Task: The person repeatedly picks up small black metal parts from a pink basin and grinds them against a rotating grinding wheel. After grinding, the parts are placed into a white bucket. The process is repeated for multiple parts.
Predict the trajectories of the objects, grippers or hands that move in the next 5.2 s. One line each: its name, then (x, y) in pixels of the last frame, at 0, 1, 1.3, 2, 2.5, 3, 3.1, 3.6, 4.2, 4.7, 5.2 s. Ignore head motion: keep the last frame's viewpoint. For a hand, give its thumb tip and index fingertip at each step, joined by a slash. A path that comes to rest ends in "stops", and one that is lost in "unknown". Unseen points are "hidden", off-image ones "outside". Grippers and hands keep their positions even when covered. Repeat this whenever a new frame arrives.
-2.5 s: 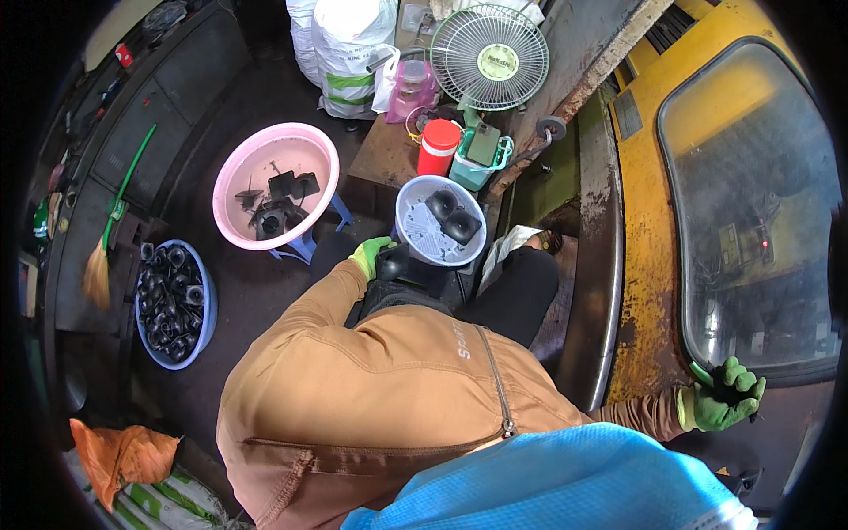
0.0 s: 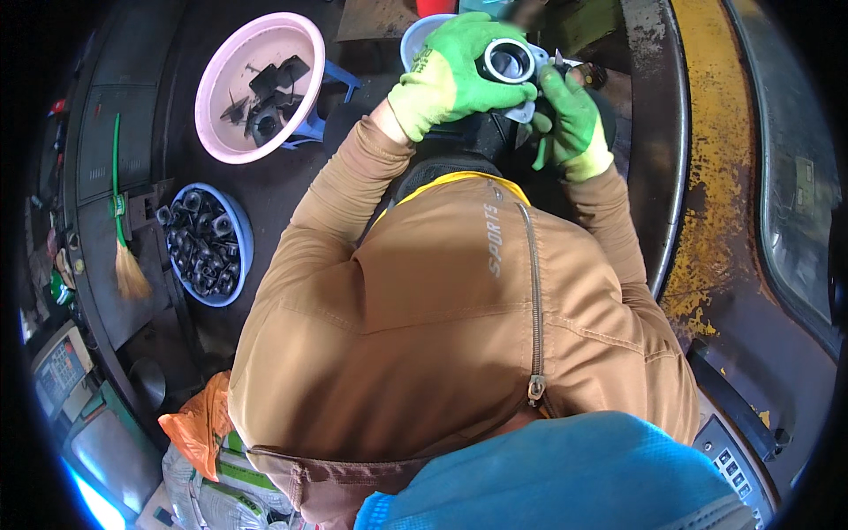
black horn-shaped part with square flange: (509, 66) (494, 103) (493, 100) (491, 69) (493, 50) (488, 30) (481, 37) (459, 34) (231, 124) (315, 229) (198, 246)
trimming knife with black and green handle: (553, 103) (523, 93) (516, 91) (509, 76) (492, 87) (515, 139) (555, 121) (527, 91) (524, 105) (545, 90) (541, 88)
left hand: (528, 93)/(526, 42) (494, 136)/(500, 90) (491, 125)/(499, 92) (498, 73)/(503, 52) (488, 65)/(495, 22) (495, 59)/(490, 18) (496, 52)/(486, 17) (487, 49)/(469, 16) (252, 127)/(205, 135) (324, 232)/(310, 239) (205, 244)/(195, 248)
right hand: (551, 78)/(536, 73) (532, 100)/(514, 83) (529, 100)/(515, 81) (513, 93)/(510, 73) (491, 78)/(477, 81) (517, 44)/(510, 53) (572, 36)/(570, 41) (543, 52)/(516, 60) (523, 64)/(511, 76) (538, 55)/(529, 65) (534, 51)/(523, 63)

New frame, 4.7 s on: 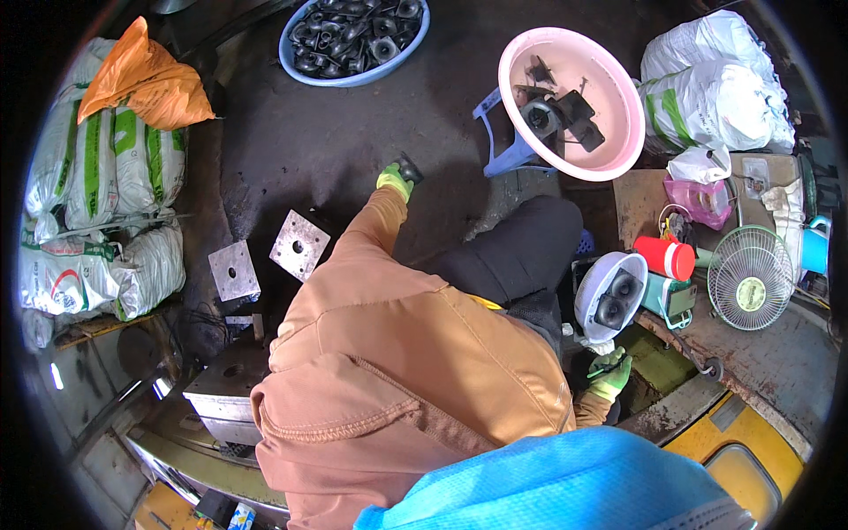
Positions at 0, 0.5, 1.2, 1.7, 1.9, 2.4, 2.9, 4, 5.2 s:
black horn-shaped part with square flange: (409, 170) (377, 31) hidden hidden hidden hidden hidden hidden hidden
black horn-shaped part with square flange: (611, 313) (611, 313) (611, 313) (611, 313) (611, 313) (618, 320) (650, 351) (639, 367) (638, 379)
trimming knife with black and green handle: (607, 367) (610, 367) (612, 349) (627, 367) (625, 369) (620, 375) (617, 374) hidden hidden
left hand: (409, 182)/(396, 165) (380, 41)/(373, 27) (408, 196)/(410, 194) (628, 241)/(630, 232) (616, 298)/(630, 287) (621, 320)/(623, 314) (634, 372)/(672, 354) (626, 387)/(648, 377) (626, 396)/(649, 390)
right hand: (632, 356)/(623, 351) (636, 355)/(626, 349) (638, 339)/(630, 334) (650, 368)/(650, 358) (646, 373)/(648, 362) (643, 374)/(640, 367) (649, 365)/(650, 352) (614, 357)/(642, 349) (617, 369)/(648, 360)

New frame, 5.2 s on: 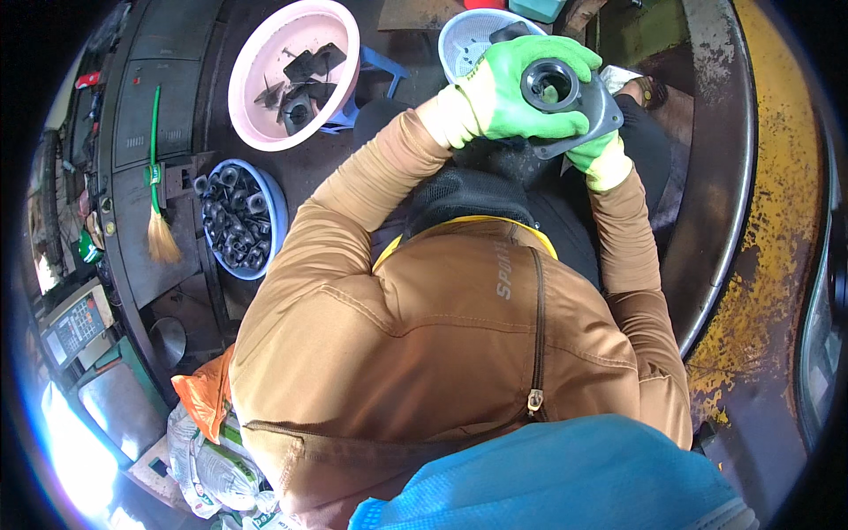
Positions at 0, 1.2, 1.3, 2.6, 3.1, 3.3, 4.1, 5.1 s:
black horn-shaped part with square flange: (556, 93) (562, 94) (560, 94) (570, 80) (543, 123) (553, 109) (552, 107) (499, 59)
left hand: (579, 126)/(586, 79) (582, 118)/(591, 75) (579, 117)/(590, 75) (590, 113)/(589, 56) (535, 179)/(581, 143) (525, 159)/(602, 124) (566, 141)/(585, 101) (495, 46)/(521, 34)
right hand: (529, 123)/(542, 62) (537, 103)/(544, 57) (534, 107)/(541, 58) (556, 74)/(558, 38) (515, 146)/(510, 86) (515, 127)/(514, 73) (523, 144)/(523, 83) (530, 58)/(530, 42)

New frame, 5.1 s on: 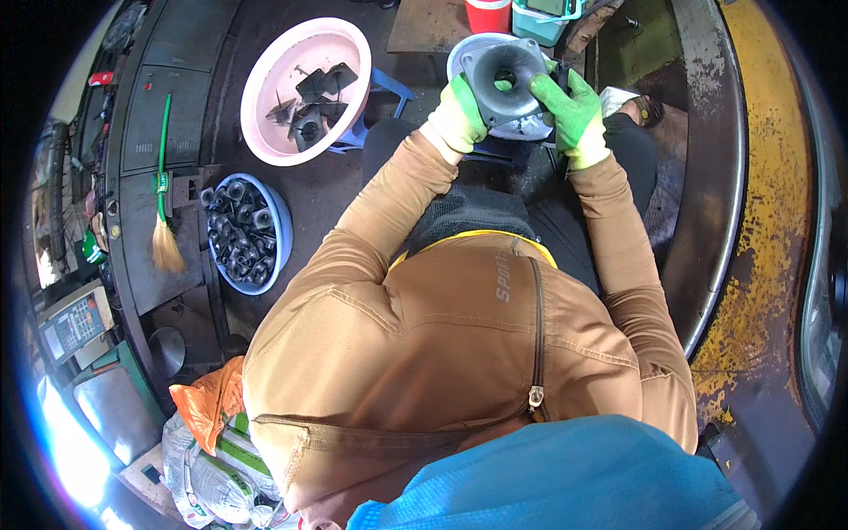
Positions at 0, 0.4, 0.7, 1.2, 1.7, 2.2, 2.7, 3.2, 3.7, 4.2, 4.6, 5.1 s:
black horn-shaped part with square flange: (505, 81) (500, 66) (505, 71) (509, 70) (494, 73) (458, 70) (452, 71) (455, 72) (369, 79) (317, 231) (257, 247) hidden
trimming knife with black and green handle: (562, 85) (557, 108) (550, 129) (546, 132) (535, 129) (524, 120) (525, 105) (534, 108) (540, 94) (574, 100) (613, 103) (580, 96)
left hand: (502, 69)/(525, 58) (522, 85)/(469, 23) (526, 84)/(472, 22) (530, 88)/(511, 47) (518, 93)/(495, 55) (473, 81)/(455, 50) (467, 81)/(447, 48) (477, 90)/(451, 51) (387, 85)/(352, 63) (308, 237)/(310, 236) (256, 248)/(257, 247) (327, 233)/(327, 230)
right hand: (534, 80)/(533, 65) (548, 72)/(532, 62) (536, 79)/(526, 78) (543, 79)/(530, 68) (519, 83)/(507, 79) (512, 82)/(495, 79) (523, 74)/(502, 82) (532, 73)/(514, 81) (537, 61)/(524, 71) (572, 61)/(561, 73) (610, 69)/(600, 79) (577, 58)/(565, 69)

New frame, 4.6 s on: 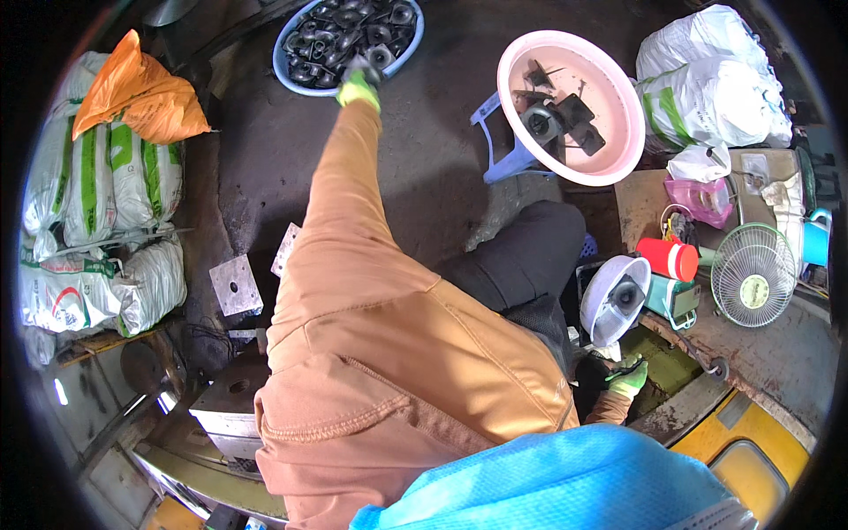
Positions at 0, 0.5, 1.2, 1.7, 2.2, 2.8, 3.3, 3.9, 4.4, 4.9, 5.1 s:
black horn-shaped part with square flange: (625, 297) (625, 297) (625, 297) (626, 286) (663, 333) (662, 338) (658, 375) (645, 374) (662, 365) (658, 373) (656, 370)
trimming knife with black and green handle: (625, 370) (626, 351) (644, 367) (641, 363) (636, 369) (612, 353) hidden hidden hidden hidden hidden
left hand: (361, 71)/(361, 70) (406, 150)/(407, 149) (606, 221)/(611, 210) (613, 302)/(615, 289) (653, 336)/(663, 313) (658, 358)/(670, 336) (652, 388)/(674, 370) (627, 386)/(643, 383) (652, 381)/(675, 359) (649, 383)/(669, 373) (645, 384)/(664, 373)
right hand: (647, 360)/(638, 356) (650, 341)/(641, 337) (664, 362)/(663, 354) (661, 362)/(660, 352) (665, 356)/(661, 343) (637, 340)/(639, 327) (646, 379)/(660, 352) (622, 367)/(635, 338) (645, 348)/(665, 347) (634, 356)/(656, 348) (629, 361)/(651, 348)

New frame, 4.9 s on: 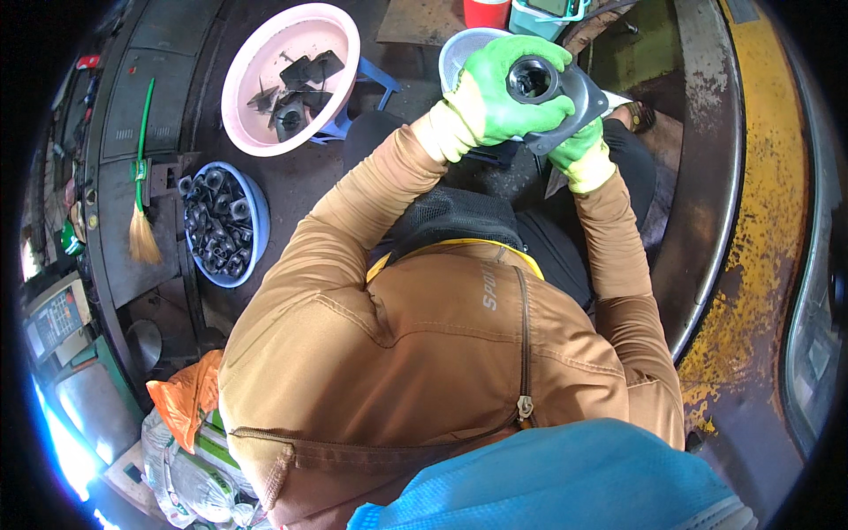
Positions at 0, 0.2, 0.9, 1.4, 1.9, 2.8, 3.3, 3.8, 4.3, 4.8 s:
black horn-shaped part with square flange: (545, 90) (536, 93) (545, 79) (548, 88) (531, 115) (543, 89) (523, 126) (484, 46) (500, 63) (495, 62)
trimming knife with black and green handle: hidden hidden hidden hidden hidden hidden hidden (570, 92) (546, 99) (545, 113)
left hand: (561, 110)/(560, 68) (556, 120)/(560, 76) (529, 108)/(565, 53) (565, 104)/(559, 63) (542, 152)/(561, 117) (567, 114)/(562, 64) (548, 148)/(572, 115) (466, 27)/(502, 29) (530, 90)/(513, 46) (527, 86)/(510, 56)
right hand: (518, 114)/(525, 73) (521, 125)/(522, 81) (509, 106)/(521, 58) (544, 95)/(543, 59) (519, 146)/(506, 99) (538, 108)/(540, 58) (541, 134)/(508, 135) (587, 55)/(559, 53) (541, 65)/(520, 54) (539, 66)/(515, 50)

